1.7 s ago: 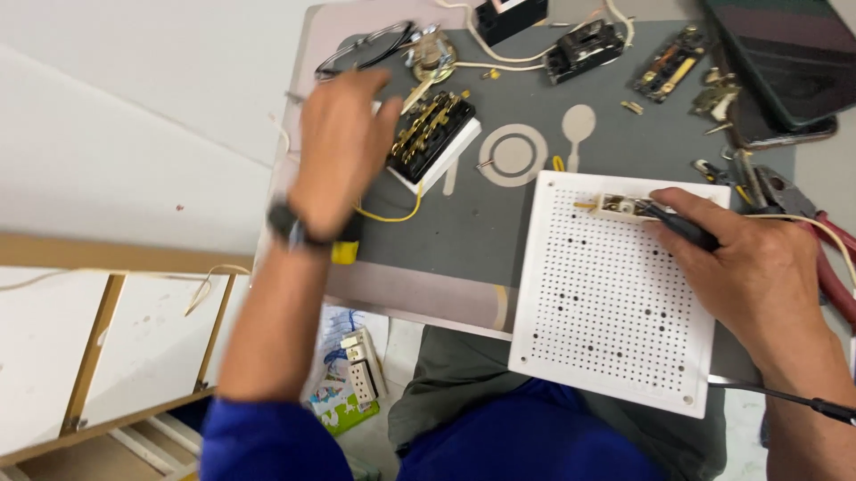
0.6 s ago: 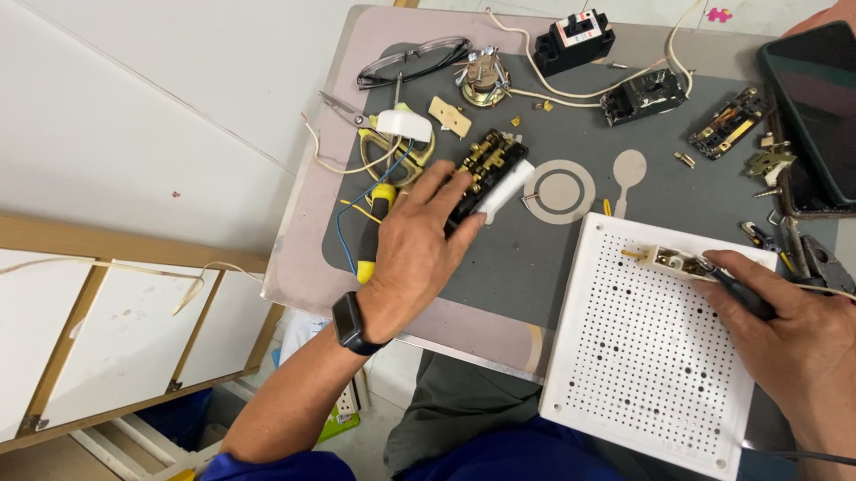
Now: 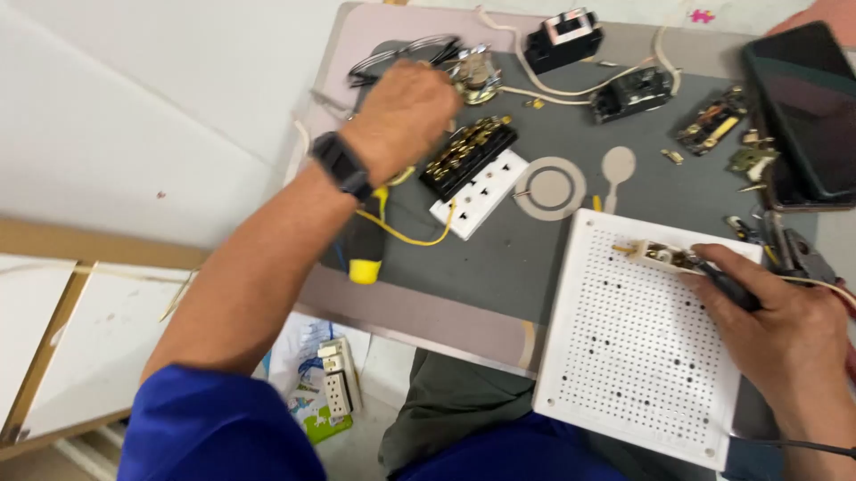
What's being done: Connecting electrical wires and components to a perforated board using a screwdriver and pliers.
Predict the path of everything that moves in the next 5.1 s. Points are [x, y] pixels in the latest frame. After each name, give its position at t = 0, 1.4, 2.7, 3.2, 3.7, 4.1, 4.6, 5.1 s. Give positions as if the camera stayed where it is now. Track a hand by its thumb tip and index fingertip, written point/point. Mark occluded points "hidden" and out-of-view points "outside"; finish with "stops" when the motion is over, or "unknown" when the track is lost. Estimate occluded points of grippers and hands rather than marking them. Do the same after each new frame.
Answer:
thin black screwdriver with blue cap: [726, 283] [727, 286] [729, 279] [737, 280] [742, 284] [748, 276] [750, 273] [798, 307]
left hand: [429, 106]/[433, 120] [450, 91]/[451, 99] [491, 116]/[492, 116] [664, 210]/[671, 207] [687, 224]/[696, 218] [710, 231]/[716, 233] [677, 214]/[699, 214] [692, 255]/[735, 188]
right hand: [700, 277]/[714, 246] [696, 282]/[713, 250] [699, 271]/[715, 245] [708, 274]/[722, 236] [705, 292]/[719, 241] [707, 277]/[727, 236] [707, 268]/[729, 232] [800, 318]/[810, 301]

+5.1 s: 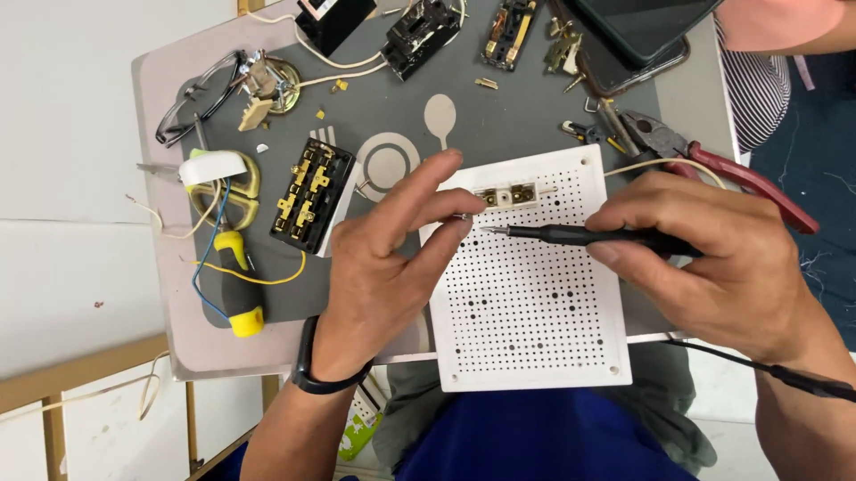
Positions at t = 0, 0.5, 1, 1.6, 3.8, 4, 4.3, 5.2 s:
thin black screwdriver with blue cap: [588, 237] [605, 214] [660, 167] [640, 132] hidden [500, 180] [491, 178] [512, 187]
left hand: [468, 225]/[449, 156] [492, 209]/[505, 153] [506, 179]/[515, 120] [506, 201]/[496, 102] [478, 199]/[467, 155] [476, 199]/[467, 156] [476, 202]/[468, 159] [480, 207]/[473, 158]
right hand: [592, 248]/[597, 225] [606, 226]/[613, 203] [652, 169]/[697, 76] [683, 99]/[690, 63] unknown

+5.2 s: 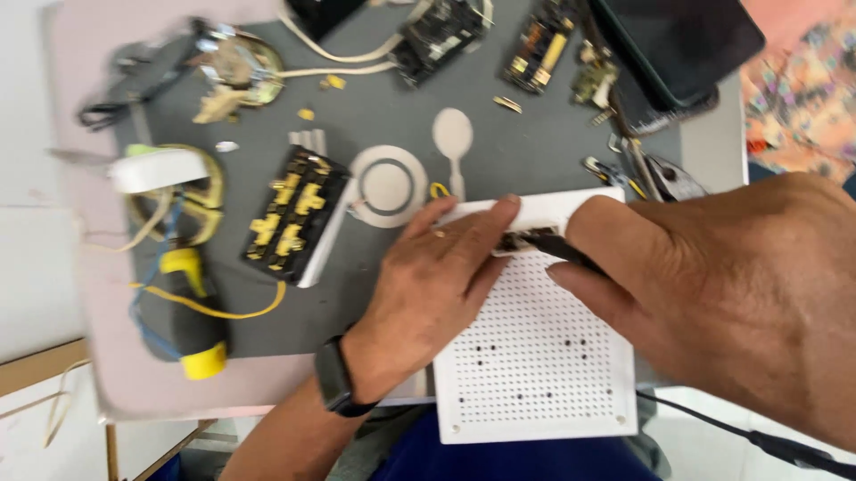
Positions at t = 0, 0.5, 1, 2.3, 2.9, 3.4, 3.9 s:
thin black screwdriver with blue cap: [564, 250] [587, 241] [586, 220] [553, 255] [560, 243] [618, 209] hidden
small white fuse holder: [526, 240] [522, 242] [525, 245] [507, 248] [516, 246] stops
left hand: [505, 252]/[510, 204] [494, 255]/[510, 203] [499, 257]/[518, 224] [503, 260]/[513, 224] [499, 262]/[511, 241] [504, 253]/[512, 234] [496, 255]/[505, 243]
right hand: [565, 266]/[628, 257] [556, 252]/[634, 234] [594, 225]/[627, 193] [542, 260]/[632, 245] [572, 255]/[635, 242] [611, 218]/[672, 205] unknown

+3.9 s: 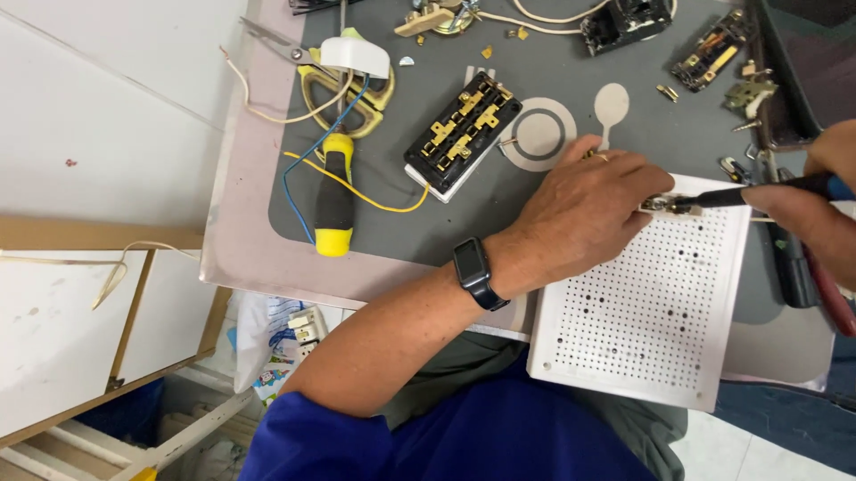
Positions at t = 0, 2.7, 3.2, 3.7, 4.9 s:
yellow and black screwdriver: [336, 192] [336, 192] [336, 192] [309, 197] [322, 189]
left hand: [643, 210]/[666, 196] [645, 207]/[668, 193] [551, 215]/[585, 192] [316, 237]/[289, 195] [674, 213]/[689, 188]

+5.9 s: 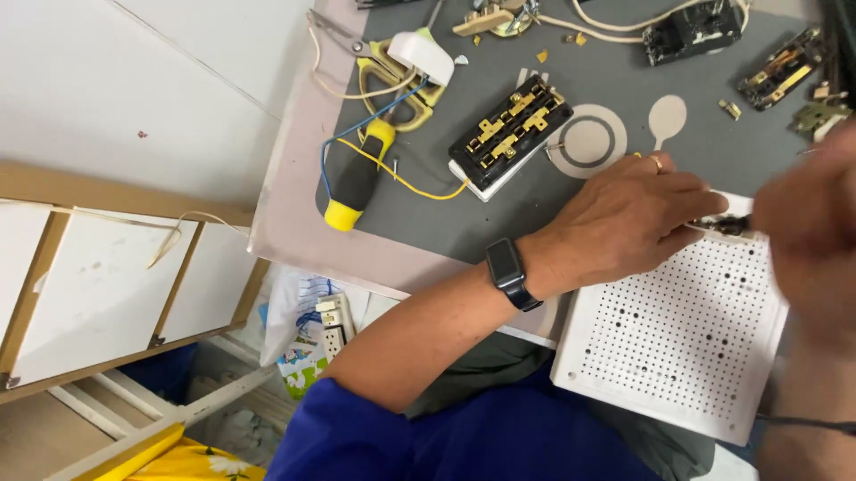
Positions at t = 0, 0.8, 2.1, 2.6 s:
thin black screwdriver with blue cap: [738, 224] [787, 213] [790, 228] [824, 221]
small white fuse holder: [722, 226] [714, 223] [694, 224] [697, 223]
right hand: outside/[802, 230] [811, 172]/[828, 159] [808, 212]/[805, 172] [837, 205]/[841, 156]

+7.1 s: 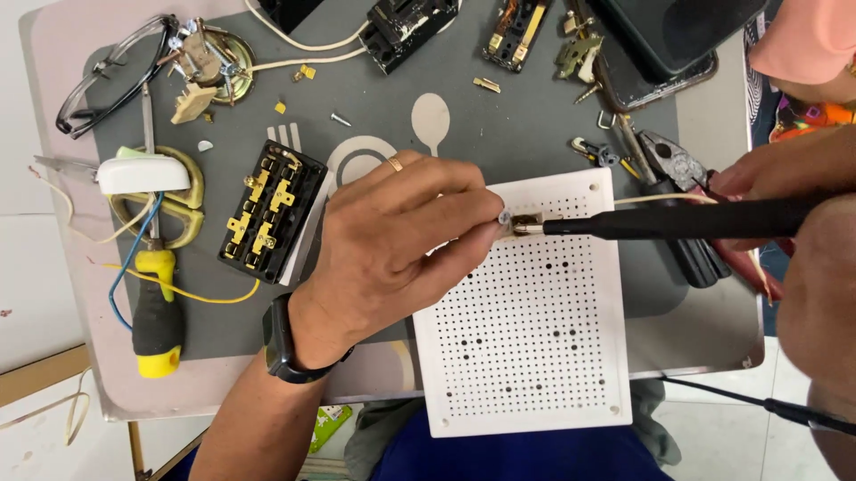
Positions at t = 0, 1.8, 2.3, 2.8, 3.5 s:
thin black screwdriver with blue cap: [695, 220] hidden hidden [588, 242] [594, 195]
small white fuse holder: [522, 224] [508, 226] [513, 227] [505, 238] [503, 243]
left hand: [495, 209]/[492, 214] [496, 255]/[486, 200] [500, 251]/[488, 209] [494, 253]/[487, 227] [490, 261]/[472, 250]

